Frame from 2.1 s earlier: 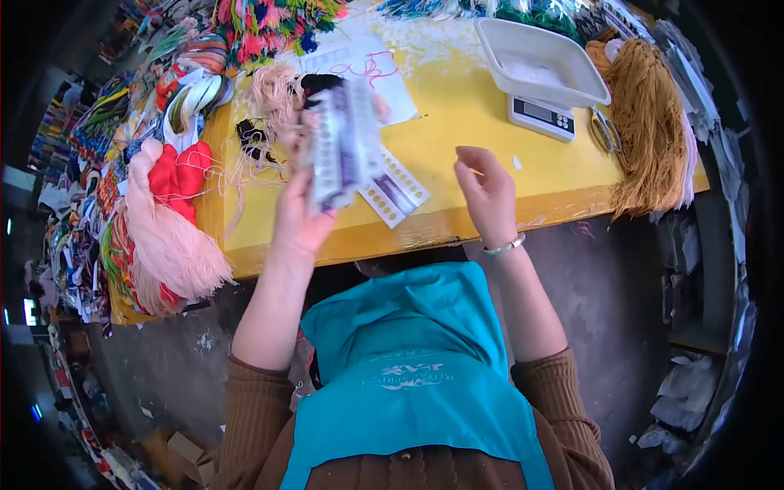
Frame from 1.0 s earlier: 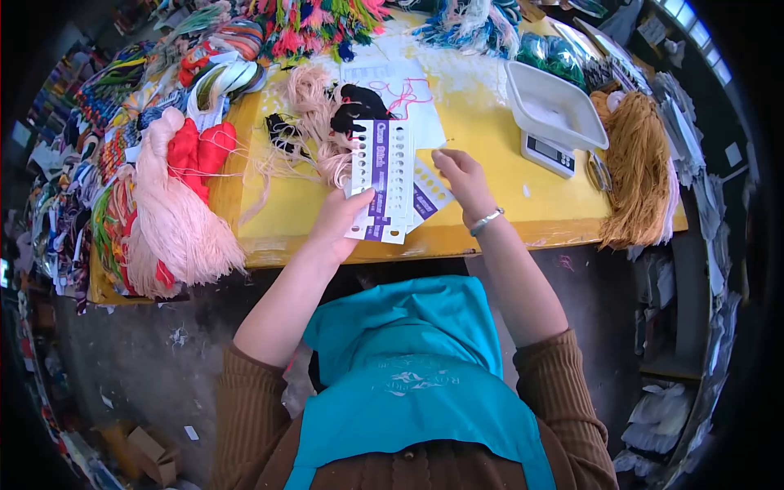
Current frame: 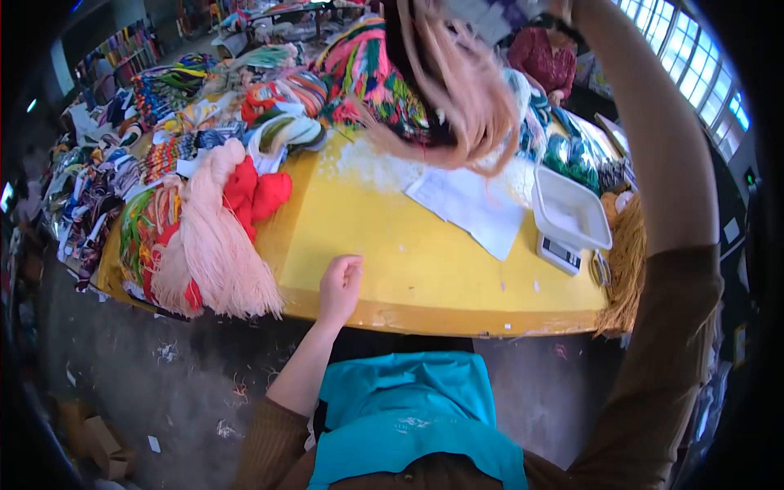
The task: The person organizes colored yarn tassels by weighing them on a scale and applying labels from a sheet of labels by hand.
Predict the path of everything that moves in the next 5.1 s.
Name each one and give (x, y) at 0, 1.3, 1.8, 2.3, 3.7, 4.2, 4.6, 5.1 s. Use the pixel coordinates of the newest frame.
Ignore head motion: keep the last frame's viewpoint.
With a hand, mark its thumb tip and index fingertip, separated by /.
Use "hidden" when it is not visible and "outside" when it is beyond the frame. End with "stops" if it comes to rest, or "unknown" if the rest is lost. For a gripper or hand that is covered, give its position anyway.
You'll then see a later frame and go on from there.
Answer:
thread cards with pink and black threads: (456, 76) (382, 235) (391, 169) hidden (383, 156) (376, 161) stops
large printed paper sheet: (472, 206) (472, 206) (472, 206) (472, 206) (472, 206) (440, 177) (435, 189) (437, 193)
left hand: (357, 264)/(357, 260) (370, 244)/(362, 224) (314, 228)/(310, 208) unknown
right hand: outside (398, 305)/(401, 266) (467, 157)/(454, 144) unknown

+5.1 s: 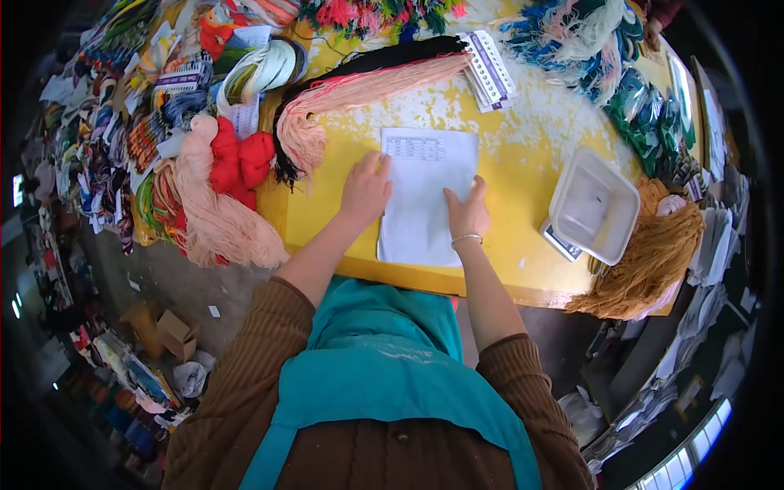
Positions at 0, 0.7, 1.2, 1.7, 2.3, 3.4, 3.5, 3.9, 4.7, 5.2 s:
large printed paper sheet: (425, 196) (427, 199) (419, 201) (390, 220) (381, 206) hidden hidden hidden hidden hidden
left hand: (390, 184)/(388, 159) (387, 183)/(388, 160) (340, 267)/(338, 241) (239, 355)/(244, 356) (252, 375)/(257, 372) (157, 342)/(161, 340) (171, 353)/(173, 351) (152, 344)/(157, 343) (97, 352)/(98, 354) (98, 352)/(98, 353)
right hand: (448, 193)/(479, 180) (447, 193)/(477, 179) (444, 194)/(475, 182) (393, 204)/(405, 169) (336, 185)/(352, 155) (139, 257)/(142, 253) (126, 257)/(128, 253) (103, 298)/(104, 297) (95, 349)/(94, 350) (97, 350)/(97, 350)

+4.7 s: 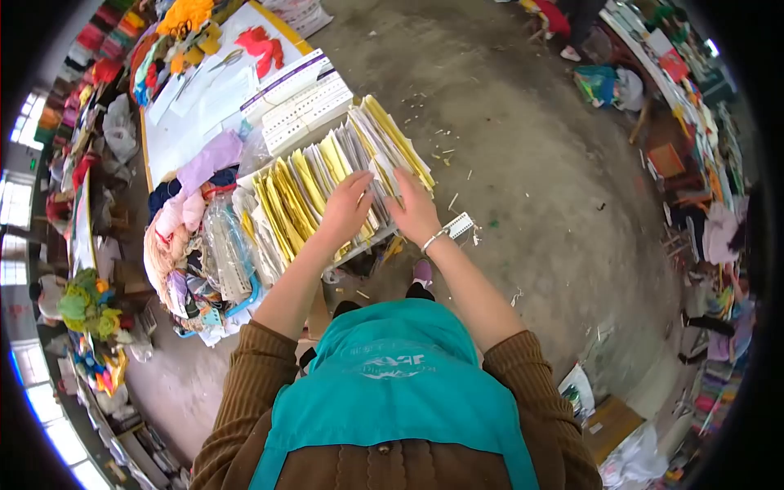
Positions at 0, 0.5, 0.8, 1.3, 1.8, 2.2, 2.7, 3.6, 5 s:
white label sheet: hidden hidden hidden (389, 150) (394, 150) (402, 139) (404, 146) (401, 150) (315, 200)
left hand: (370, 195)/(370, 178) (392, 149)/(396, 133) (380, 159)/(381, 150) (370, 157)/(372, 145) (378, 155)/(378, 144) (379, 155)/(386, 144) (397, 149)/(385, 143) (386, 158)/(382, 157) (388, 160)/(392, 127)
right hand: (389, 200)/(398, 170) (389, 181)/(391, 170) (404, 166)/(406, 157) (385, 189)/(385, 172) (393, 183)/(392, 173) (414, 165)/(417, 163) (419, 165)/(421, 167) (418, 162)/(418, 164) (402, 157)/(400, 148)

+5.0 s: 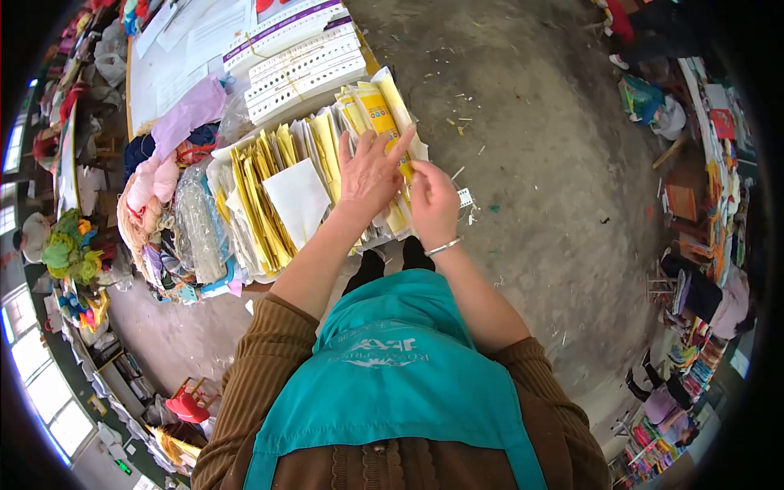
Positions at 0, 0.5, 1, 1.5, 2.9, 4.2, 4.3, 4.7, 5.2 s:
white label sheet: (298, 200) (298, 200) (298, 200) (298, 200) (298, 200) (256, 347) (252, 363) (209, 386) (202, 433)
folded stack of white labels: hidden hidden hidden hidden (412, 166) (258, 364) (256, 374) (247, 404) (267, 428)
left hand: (394, 170)/(409, 130) (393, 169)/(392, 141) (392, 168)/(395, 138) (393, 166)/(400, 138) (385, 156)/(391, 155) (241, 415)/(234, 410) (239, 424)/(231, 418) (232, 441)/(227, 436) (250, 453)/(249, 451)
right hand: (412, 179)/(413, 167) (411, 186)/(411, 173) (427, 177)/(431, 160) (409, 188)/(410, 176) (421, 154)/(422, 151) (237, 333)/(233, 329) (236, 353)/(230, 349) (196, 381)/(190, 379) (189, 430)/(192, 433)

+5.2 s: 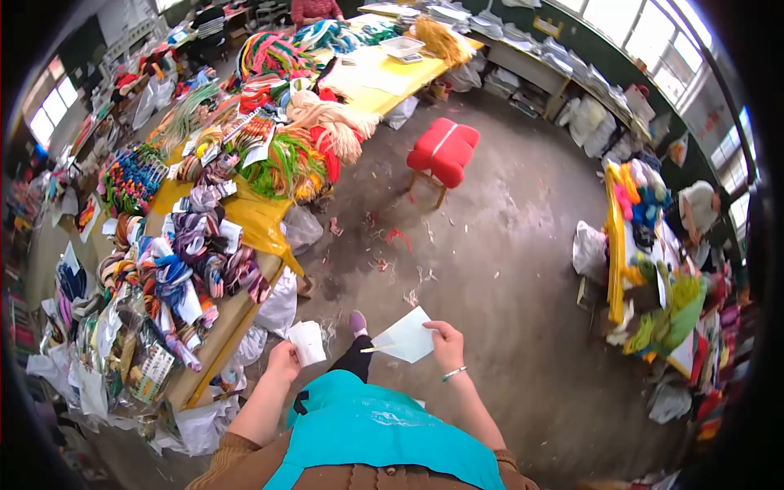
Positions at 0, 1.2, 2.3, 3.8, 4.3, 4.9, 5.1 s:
white label sheet: (405, 336) (402, 95) (370, 99) stops
folded stack of white labels: (306, 343) (374, 118) (357, 104) stops
thin peach yarn skein: hidden hidden hidden hidden (377, 89) (398, 83) (397, 84)
left hand: (297, 345)/(301, 336) (367, 112)/(367, 111) (359, 98)/(347, 99) (286, 128)/(277, 141) (385, 72)/(383, 72) (405, 80)/(401, 79) (404, 78)/(401, 78)
right hand: (436, 334)/(429, 326) (416, 87)/(411, 85) (415, 60)/(415, 57) (431, 70)/(429, 68) (408, 71)/(407, 74) (406, 77)/(403, 80) (408, 79)/(405, 82)

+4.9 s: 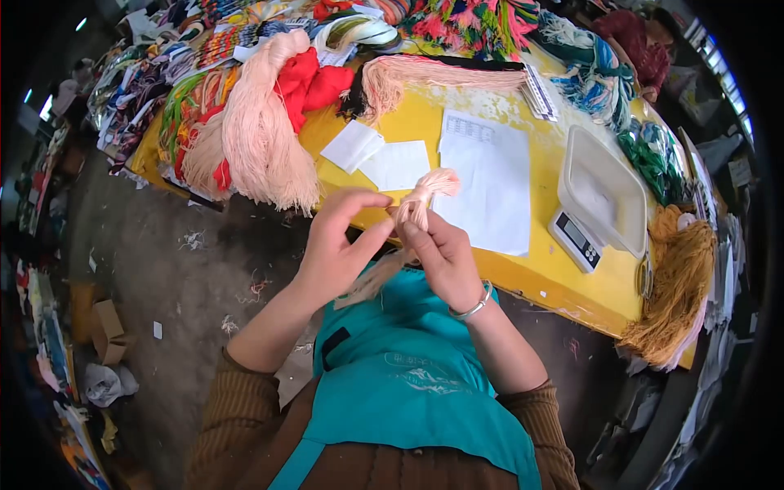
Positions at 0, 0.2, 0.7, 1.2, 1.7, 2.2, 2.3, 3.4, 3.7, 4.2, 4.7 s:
thin peach yarn skein: (416, 211) (420, 212) (419, 219) (463, 301) (623, 145) (698, 163) (680, 167) (597, 199) stops
large light pink yarn bundle: (261, 129) (261, 129) (261, 129) (261, 129) (261, 129) (261, 129) (261, 129) (284, 120) (277, 128) (282, 120) (282, 120)
peach yarn bundle: hidden hidden hidden hidden hidden hidden hidden (216, 113) (216, 113) (215, 123) (206, 94)
left hand: (385, 226)/(380, 207) (410, 221)/(411, 208) (371, 202)/(373, 210) (450, 284)/(455, 284) (453, 306)/(471, 274) (430, 286)/(442, 277) (415, 277)/(426, 270) (289, 72)/(285, 56) (312, 71)/(306, 59) (260, 63)/(239, 64) (206, 98)/(206, 90)
right hand: (413, 225)/(398, 219) (422, 237)/(413, 230) (494, 248)/(484, 262) (452, 333)/(449, 283) unknown

